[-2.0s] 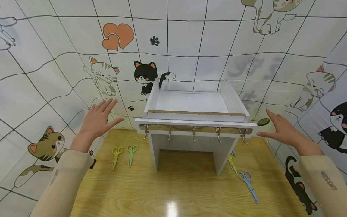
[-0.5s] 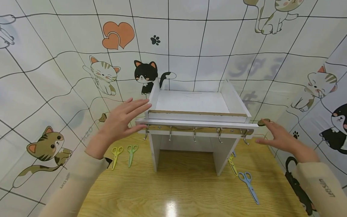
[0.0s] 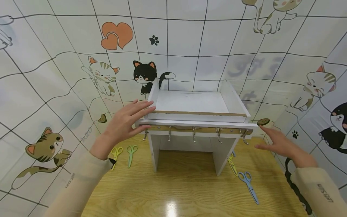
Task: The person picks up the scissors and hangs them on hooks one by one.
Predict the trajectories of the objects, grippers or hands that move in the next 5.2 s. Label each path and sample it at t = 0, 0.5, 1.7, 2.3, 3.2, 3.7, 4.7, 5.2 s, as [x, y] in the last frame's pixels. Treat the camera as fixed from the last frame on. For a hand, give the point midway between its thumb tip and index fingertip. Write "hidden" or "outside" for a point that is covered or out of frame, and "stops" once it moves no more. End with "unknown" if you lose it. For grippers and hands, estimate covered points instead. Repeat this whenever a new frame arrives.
blue scissors: [248, 184] [248, 184] [248, 184] [248, 184] [248, 183] [248, 182] [254, 177] [259, 160]
right hand: [260, 136] [260, 143] [252, 165] [252, 173] [250, 187] [251, 188] [257, 181] [262, 164]

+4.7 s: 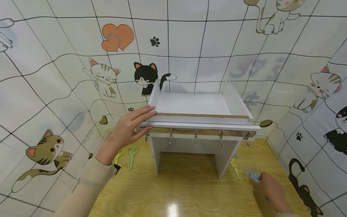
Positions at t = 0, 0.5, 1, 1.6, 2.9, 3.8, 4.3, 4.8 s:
blue scissors: [257, 180] [262, 163] [266, 151] [269, 149] [249, 158] [240, 152] stops
right hand: [260, 184] [266, 166] [269, 154] [272, 154] [255, 160] [249, 156] [248, 157] [245, 159]

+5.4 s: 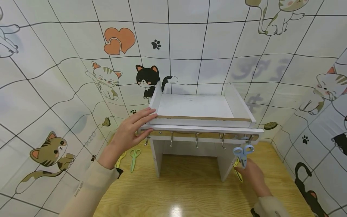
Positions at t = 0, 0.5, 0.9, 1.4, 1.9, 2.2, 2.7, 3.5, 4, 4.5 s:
yellow scissors: [237, 169] [237, 166] [237, 166] [238, 166] [251, 164] [259, 157] [272, 141] [278, 128] [262, 134] [241, 148]
right hand: [241, 167] [239, 171] [240, 171] [244, 172] [256, 167] [265, 162] [277, 147] [284, 135] [268, 142] [248, 153]

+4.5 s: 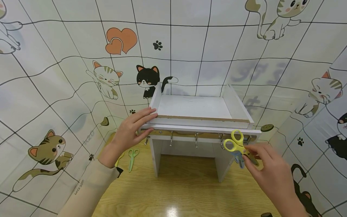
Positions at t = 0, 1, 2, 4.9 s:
yellow scissors: [240, 148] [225, 159] [217, 154] [217, 154]
right hand: [247, 153] [231, 162] [232, 164] unknown

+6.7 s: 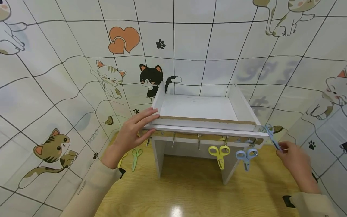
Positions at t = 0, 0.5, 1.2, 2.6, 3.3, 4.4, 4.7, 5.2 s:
blue scissors: [272, 137] [283, 122] [266, 125] [208, 160] [206, 158] [195, 154] stops
left hand: [160, 124] [159, 123] [160, 123] [160, 123] [160, 123] [160, 123] [160, 123] [145, 120]
right hand: [281, 149] [292, 135] [277, 140] [221, 168] [219, 166] [254, 135] [251, 129] [247, 131]

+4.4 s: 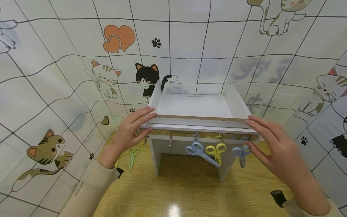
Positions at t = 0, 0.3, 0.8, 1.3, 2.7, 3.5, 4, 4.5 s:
left hand: [157, 122] [156, 122] [142, 120] [133, 125] [134, 153] [133, 159] [134, 161] [133, 153]
right hand: [249, 132] [246, 127] [243, 128] stops

